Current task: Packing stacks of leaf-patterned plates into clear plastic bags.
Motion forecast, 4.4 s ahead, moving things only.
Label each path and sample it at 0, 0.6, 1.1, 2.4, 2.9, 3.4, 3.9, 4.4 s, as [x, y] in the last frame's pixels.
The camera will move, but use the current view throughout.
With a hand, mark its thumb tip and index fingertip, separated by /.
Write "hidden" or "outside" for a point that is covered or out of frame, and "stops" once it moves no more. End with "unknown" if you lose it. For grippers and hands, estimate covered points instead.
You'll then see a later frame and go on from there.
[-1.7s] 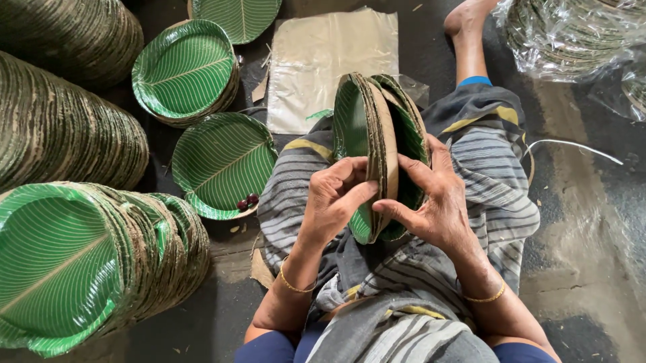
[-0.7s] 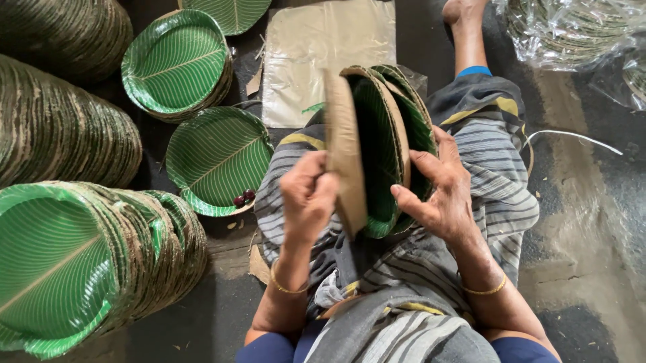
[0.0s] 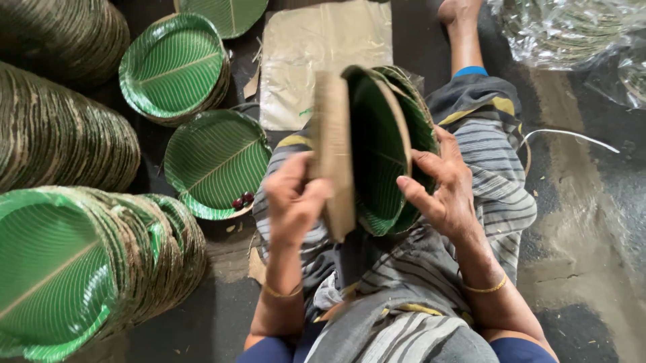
stack of green leaf-patterned plates: [392, 151] [469, 163] [501, 172] [512, 203] [512, 200] [507, 197] [503, 200] [486, 184]
clear plastic bag: [414, 81] [414, 81] [414, 81] [414, 81] [414, 81] [417, 87] [437, 54] [477, 157]
left hand: [331, 180]/[332, 159] [354, 160]/[345, 135] [426, 204]/[433, 201] [411, 125]/[398, 111] [407, 143]/[417, 137] [408, 117]/[407, 112] [408, 93]/[407, 91] [469, 233]/[480, 225]
right hand: [397, 187]/[400, 152] [513, 190]/[532, 135] [578, 209]/[568, 178] [448, 189]/[491, 144] [443, 186]/[486, 142] [440, 183]/[481, 140] [434, 183]/[475, 140] [569, 196]/[551, 179]

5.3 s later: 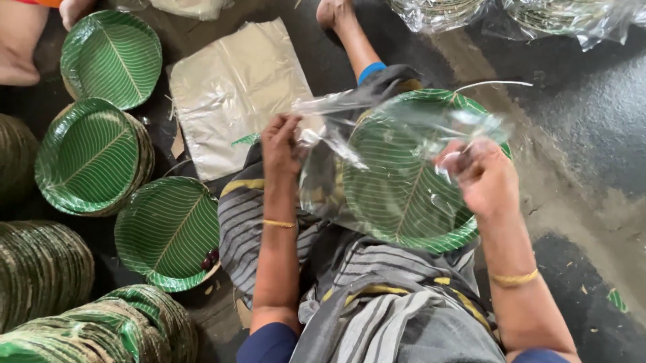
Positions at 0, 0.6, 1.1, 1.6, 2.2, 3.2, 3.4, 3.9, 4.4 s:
clear plastic bag: [389, 156] [356, 153] [371, 138] [379, 144] [396, 131] [359, 171] [374, 159] [388, 95] [424, 21]
left hand: [297, 117]/[298, 121] [262, 134]/[265, 139] [397, 164]/[395, 153] [423, 179]/[413, 166] [333, 135]/[329, 135] [317, 149]/[322, 127] [349, 175]/[367, 161] [324, 125]/[322, 124] [311, 78]/[317, 61]
right hand: [473, 158]/[471, 152] [452, 142]/[442, 143] [430, 157]/[433, 156] [423, 160]/[426, 168] [444, 155]/[443, 166] [383, 161]/[377, 156] [405, 136]/[393, 114] [456, 96]/[455, 98] [508, 57]/[522, 26]

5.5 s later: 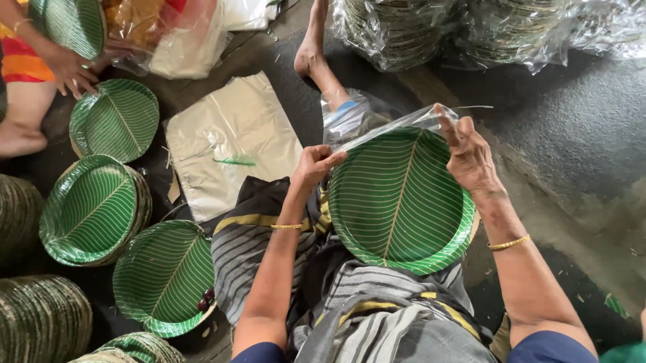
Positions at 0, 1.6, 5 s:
stack of green leaf-patterned plates: [402, 198] [393, 177] hidden
clear plastic bag: [382, 121] [388, 179] hidden
left hand: [343, 155]/[329, 168] [324, 245]/[315, 243] [207, 283]/[207, 284]
right hand: [464, 145]/[437, 111] [447, 170]/[445, 162] [321, 88]/[307, 84]

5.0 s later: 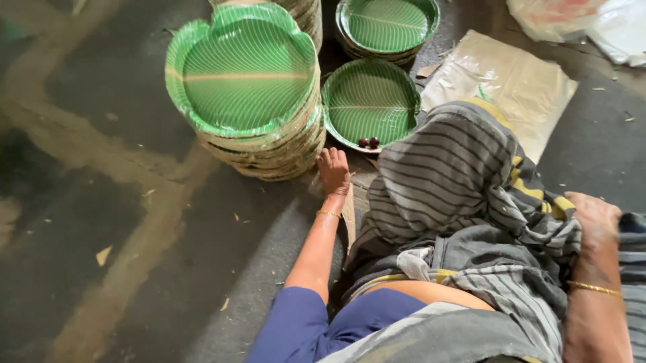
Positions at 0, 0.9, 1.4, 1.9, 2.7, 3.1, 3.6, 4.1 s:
green leaf-patterned plate: [389, 20] [389, 20] [373, 42] [569, 86] [593, 219] [545, 263] [513, 224] [511, 201]
stack of green plates with bent rims: [242, 76] [242, 76] [242, 76] [242, 76] [242, 76] [242, 76] [229, 142] [253, 132]
left hand: [342, 157]/[341, 158] [371, 159]/[372, 157] [390, 81]/[391, 82] [517, 119]/[528, 114] [576, 259]/[612, 246] [443, 215]/[460, 211] [293, 160]/[284, 157] [250, 156]/[252, 154]
right hand: [606, 190]/[601, 174] [496, 224]/[494, 204] [469, 228]/[473, 218] [602, 221]/[587, 176] outside unknown

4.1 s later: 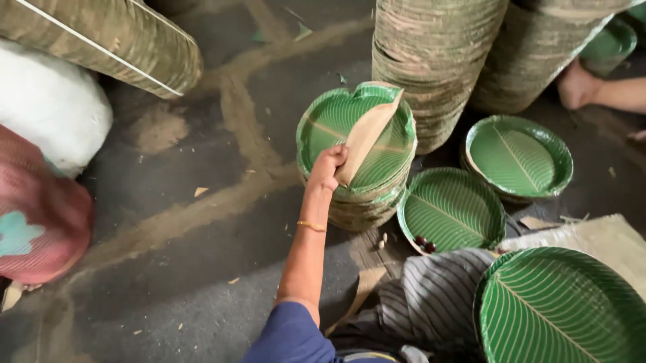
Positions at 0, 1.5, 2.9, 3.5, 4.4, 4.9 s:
stack of green plates with bent rims: [363, 133] [542, 267] outside outside outside outside
left hand: [347, 153]/[350, 152] [472, 323]/[477, 321] outside outside outside outside
right hand: [606, 333]/[625, 297] [551, 316]/[547, 304] outside outside outside outside

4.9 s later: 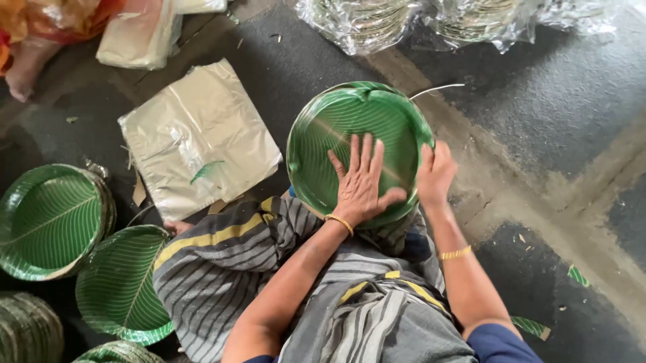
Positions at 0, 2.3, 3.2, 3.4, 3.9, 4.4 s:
stack of green plates with bent rims: [360, 154] [377, 124] [357, 120] [342, 144] [324, 155] [327, 161]
green leaf-patterned plate: [48, 222] [48, 222] [48, 222] [82, 223] [73, 230] [111, 222]
left hand: [404, 195]/[382, 143] [399, 195]/[390, 142] [164, 196]/[150, 196] [150, 212]/[149, 213] [147, 229]/[140, 230] [225, 223]/[223, 223]
right hand: [423, 145]/[427, 153] [415, 69]/[413, 59] [407, 133]/[398, 115] [386, 143]/[374, 128] [367, 151]/[354, 137] [363, 133]/[351, 144]

